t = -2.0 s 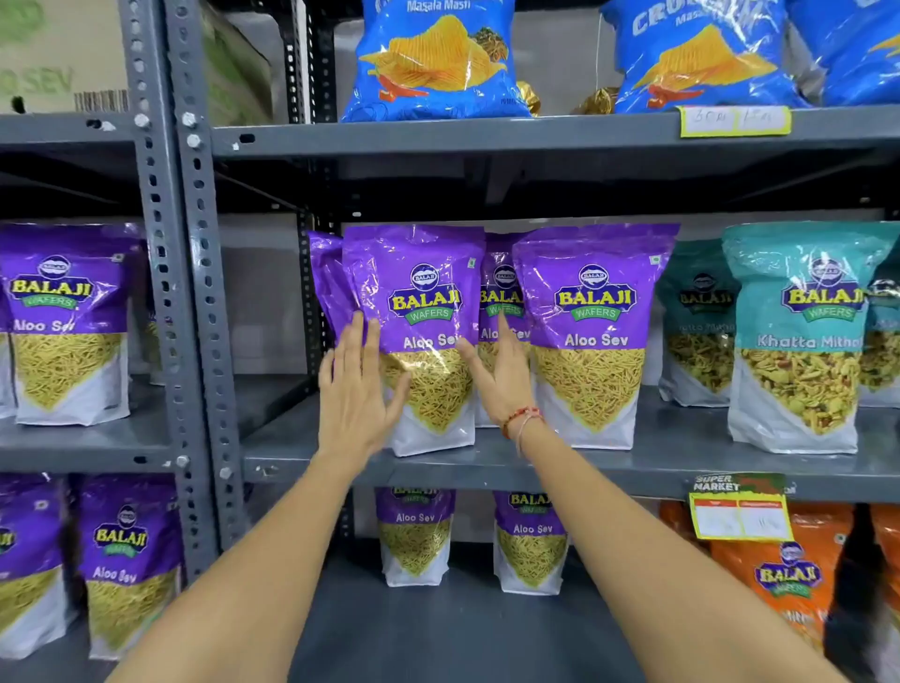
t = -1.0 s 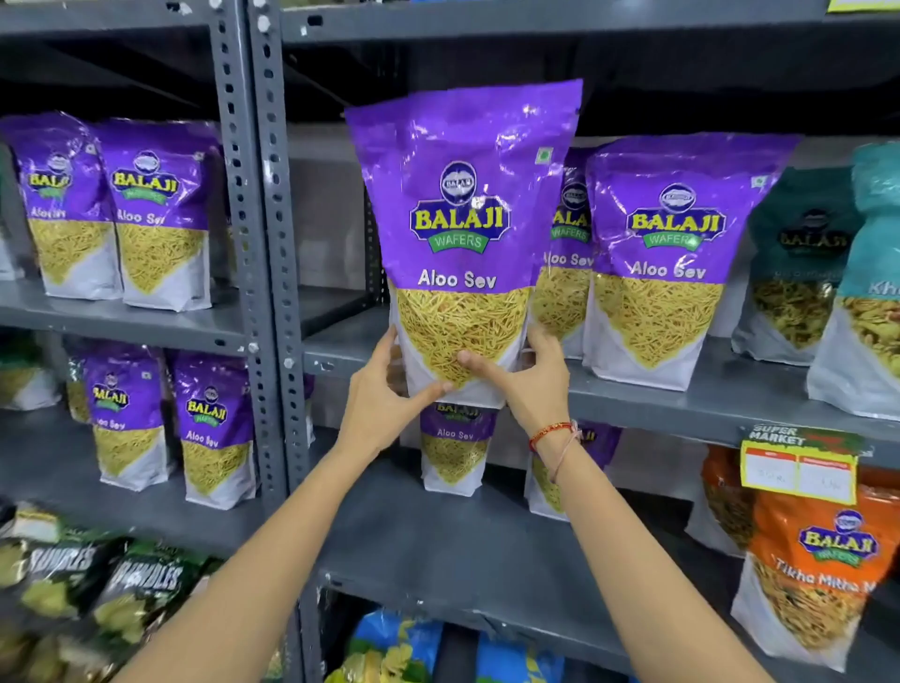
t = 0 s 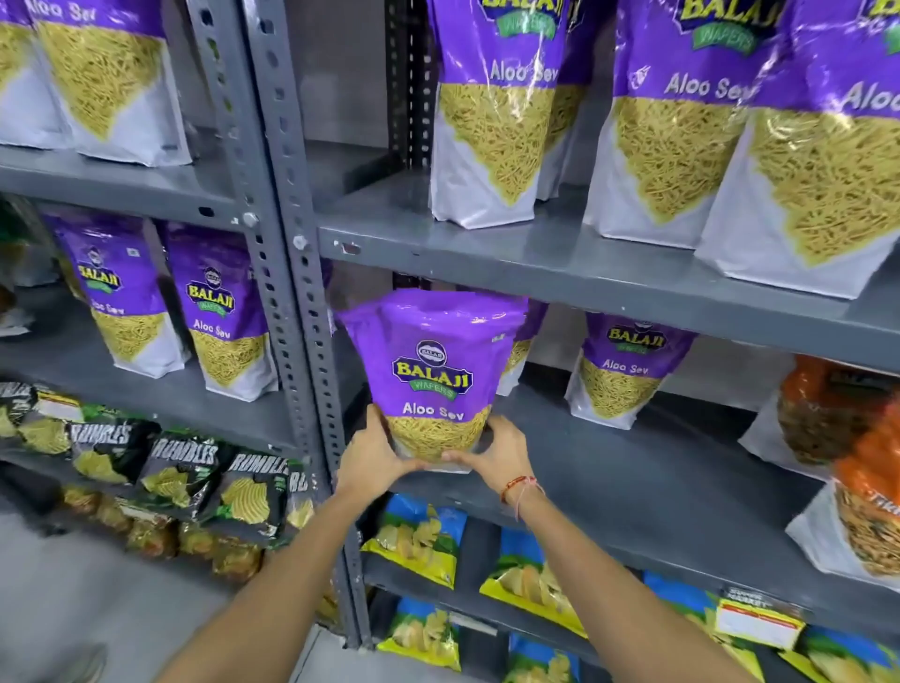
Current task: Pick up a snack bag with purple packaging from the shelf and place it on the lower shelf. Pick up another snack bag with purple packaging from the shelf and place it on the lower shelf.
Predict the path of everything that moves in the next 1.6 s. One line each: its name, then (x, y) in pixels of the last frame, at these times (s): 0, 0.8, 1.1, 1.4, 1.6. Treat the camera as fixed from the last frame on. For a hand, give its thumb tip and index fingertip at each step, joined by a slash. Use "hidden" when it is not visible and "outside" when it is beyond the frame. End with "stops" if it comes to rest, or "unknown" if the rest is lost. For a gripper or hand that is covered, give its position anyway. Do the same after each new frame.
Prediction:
purple Balaji Aloo Sev bag: (433, 380) (443, 371) (507, 363) stops
left hand: (434, 464)/(384, 412) (428, 432)/(415, 432) (547, 311)/(554, 297) (723, 210)/(710, 181) (756, 241)/(714, 177)
right hand: (438, 455)/(465, 427) (463, 416)/(500, 381) (577, 317)/(588, 293) (898, 169)/outside (899, 179)/outside

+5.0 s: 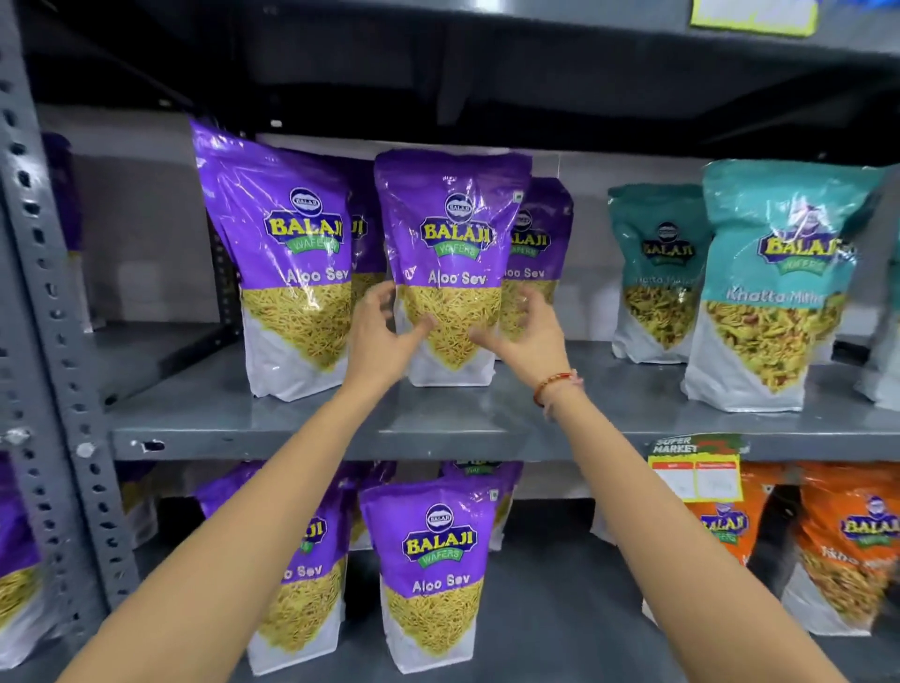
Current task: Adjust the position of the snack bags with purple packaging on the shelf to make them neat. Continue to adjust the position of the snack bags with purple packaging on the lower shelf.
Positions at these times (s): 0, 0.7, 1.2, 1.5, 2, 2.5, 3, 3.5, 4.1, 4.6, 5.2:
purple Balaji Aloo Sev bag: (451, 268) (497, 253) (531, 278) (534, 279) (540, 280) (543, 291) stops
purple Balaji Aloo Sev bag: (288, 268) (288, 268) (288, 268) (288, 268) (288, 268) (288, 268) (297, 267) (305, 273) (316, 273) (312, 273) (302, 302)
left hand: (435, 316)/(397, 287) (463, 360)/(451, 328) (472, 373)/(462, 353) (489, 406)/(489, 376) (496, 398)/(492, 370) (487, 377)/(465, 339) (303, 337)/(251, 303) (285, 392)/(265, 343) (266, 401)/(282, 349) (263, 409)/(272, 349) (245, 402)/(216, 364)
right hand: (466, 331)/(508, 291) (505, 335)/(540, 305) (544, 373)/(571, 338) (550, 398)/(561, 354) (562, 397)/(565, 360) (565, 354)/(594, 332) (340, 362)/(380, 323) (309, 360)/(334, 333) (318, 380)/(363, 337) (316, 397)/(360, 341) (343, 413)/(367, 371)

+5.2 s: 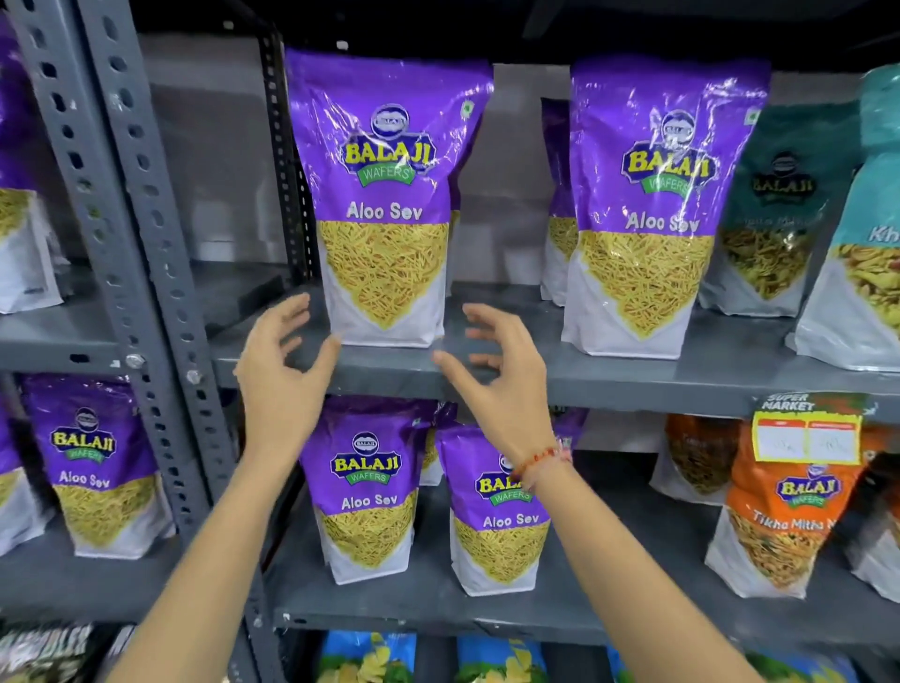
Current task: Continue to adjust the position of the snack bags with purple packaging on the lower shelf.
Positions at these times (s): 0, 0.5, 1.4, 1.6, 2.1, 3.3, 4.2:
purple Balaji Aloo Sev bag: (364, 487) (364, 487) (364, 487) (364, 487) (364, 487) (364, 475) (398, 479)
purple Balaji Aloo Sev bag: (499, 510) (499, 510) (564, 499) (562, 497) (570, 500) stops
left hand: (338, 337)/(308, 298) (458, 559)/(427, 504) (546, 562)/(518, 516) (545, 559)/(518, 514) (546, 558)/(521, 509) (359, 547)/(336, 514) (383, 550)/(369, 504)
right hand: (438, 351)/(462, 309) (518, 523)/(553, 479) (570, 545)/(589, 502) (568, 542)/(590, 502) (571, 545)/(596, 508) (377, 530)/(403, 486) (405, 535)/(435, 501)

